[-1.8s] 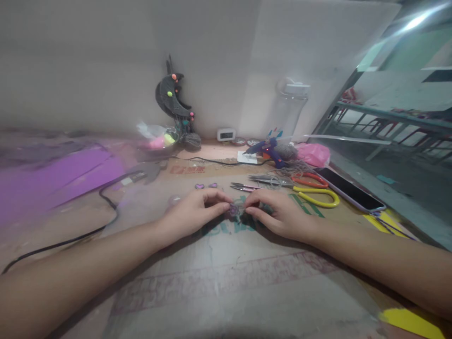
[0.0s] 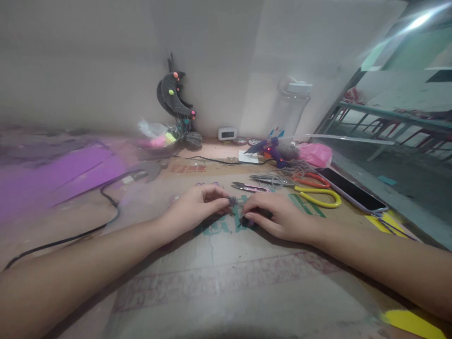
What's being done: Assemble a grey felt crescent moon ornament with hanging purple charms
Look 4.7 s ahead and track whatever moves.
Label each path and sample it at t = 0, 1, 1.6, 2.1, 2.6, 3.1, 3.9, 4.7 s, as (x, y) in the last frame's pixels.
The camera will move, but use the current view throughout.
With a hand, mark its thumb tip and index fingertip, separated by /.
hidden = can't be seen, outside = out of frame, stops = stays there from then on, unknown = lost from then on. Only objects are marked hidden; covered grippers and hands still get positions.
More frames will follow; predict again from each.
blue hot glue gun: (267, 146) (267, 146) (268, 145) (266, 146) (280, 143) (271, 187) stops
left hand: (230, 202)/(230, 202) (229, 200)/(224, 203) (229, 201)/(224, 204) (231, 203)/(225, 204) (228, 199)/(225, 202) (225, 196)/(221, 199) (224, 196)/(220, 200) unknown
right hand: (247, 215)/(243, 217) (253, 207)/(245, 203) (282, 157)/(280, 149) (263, 157)/(268, 154) (270, 155)/(266, 157) (262, 197)/(260, 197) (264, 197)/(264, 189) (263, 196)/(263, 190)

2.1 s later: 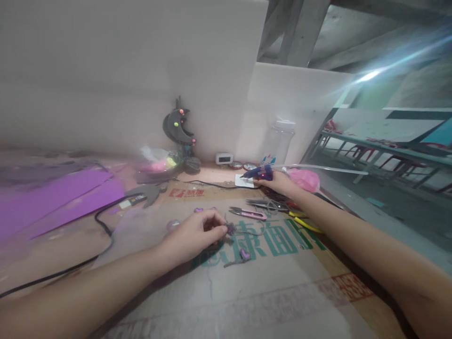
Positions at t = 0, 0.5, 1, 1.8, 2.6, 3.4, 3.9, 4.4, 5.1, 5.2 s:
blue hot glue gun: (260, 172) (273, 172) (268, 215) (269, 216) (269, 216) (269, 216) (269, 216) (269, 218) (259, 173) (259, 173)
small grey felt piece: (231, 229) (230, 227) (226, 221) (226, 222) hidden (227, 222) stops
left hand: (229, 230)/(224, 232) (227, 226)/(223, 229) (224, 223)/(219, 226) (222, 223)/(218, 226) unknown
right hand: (258, 182)/(262, 179) (264, 182)/(261, 183) (259, 224)/(257, 224) (261, 223)/(261, 215) (260, 223)/(259, 216) (261, 223)/(260, 215) (260, 224)/(260, 216) (263, 224)/(268, 228) (257, 179)/(260, 182) (258, 178)/(261, 182)

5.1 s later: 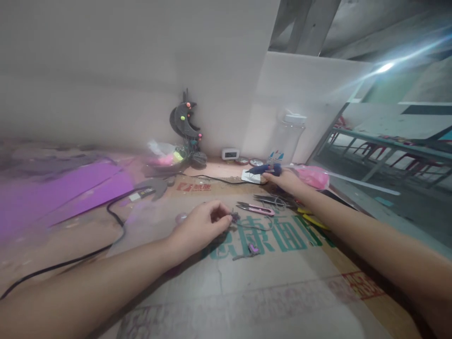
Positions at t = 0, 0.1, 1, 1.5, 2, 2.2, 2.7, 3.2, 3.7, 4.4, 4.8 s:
small grey felt piece: (235, 217) (236, 217) (235, 216) (238, 224) (241, 229) (242, 231) stops
purple heart charm on grey yarn: (253, 250) (253, 250) (255, 230) (256, 220) (249, 225) (247, 227) hidden hidden hidden hidden hidden
left hand: (231, 217)/(228, 221) (231, 217)/(228, 221) (231, 218)/(229, 220) (234, 225)/(235, 228) (236, 230)/(237, 231) stops
right hand: (265, 174)/(267, 177) (265, 174)/(268, 178) (241, 259)/(241, 260) (260, 216)/(256, 212) (255, 220)/(249, 221) (253, 224)/(249, 226) (253, 226)/(246, 228) (253, 223)/(249, 231) (253, 225)/(250, 230) (255, 227)/(246, 229) (253, 229)/(249, 231)

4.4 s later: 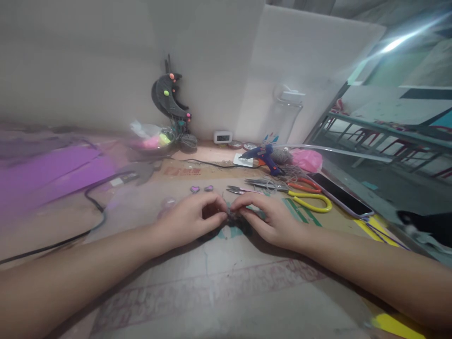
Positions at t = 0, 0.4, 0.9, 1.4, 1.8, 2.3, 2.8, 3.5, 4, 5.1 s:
right hand: (243, 210)/(233, 212) (242, 212)/(237, 214) (244, 213)/(238, 215) (244, 215)/(237, 218) (244, 213)/(238, 212) (243, 216)/(237, 218) (244, 212)/(236, 206) (242, 206)/(254, 213) (263, 211)/(265, 227) (249, 207)/(237, 212)

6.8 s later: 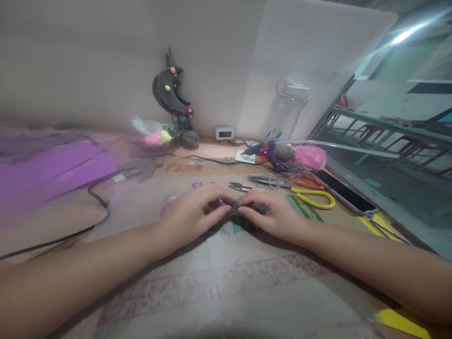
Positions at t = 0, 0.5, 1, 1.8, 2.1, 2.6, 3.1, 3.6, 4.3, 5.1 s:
left hand: (228, 207)/(234, 204) (226, 199)/(218, 195) (222, 193)/(216, 201) (223, 199)/(229, 201) (229, 204)/(232, 208) (228, 203)/(227, 208) (229, 208)/(229, 214) (230, 208)/(229, 214) (229, 208)/(229, 213) (227, 204)/(230, 197)
right hand: (240, 209)/(238, 212) (240, 207)/(237, 211) (241, 204)/(239, 208) (242, 204)/(239, 207) (241, 205)/(238, 208) (241, 206)/(234, 191) (240, 209)/(237, 210) (241, 207)/(236, 205) (245, 201)/(246, 213) (239, 209)/(238, 215)

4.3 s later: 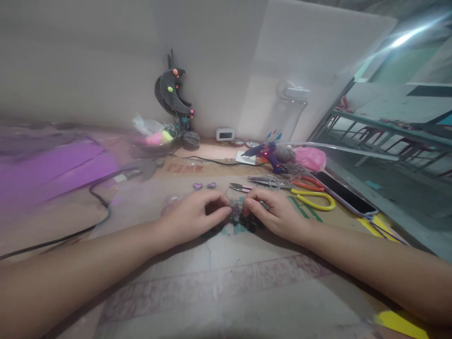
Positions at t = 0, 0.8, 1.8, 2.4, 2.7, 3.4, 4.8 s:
left hand: (229, 208)/(229, 214) (228, 205)/(231, 198) (228, 210)/(236, 194) (226, 198)/(224, 208) (231, 206)/(229, 209) (229, 210)/(234, 201) (231, 213)/(229, 213)
right hand: (245, 202)/(247, 214) (239, 209)/(239, 216) stops

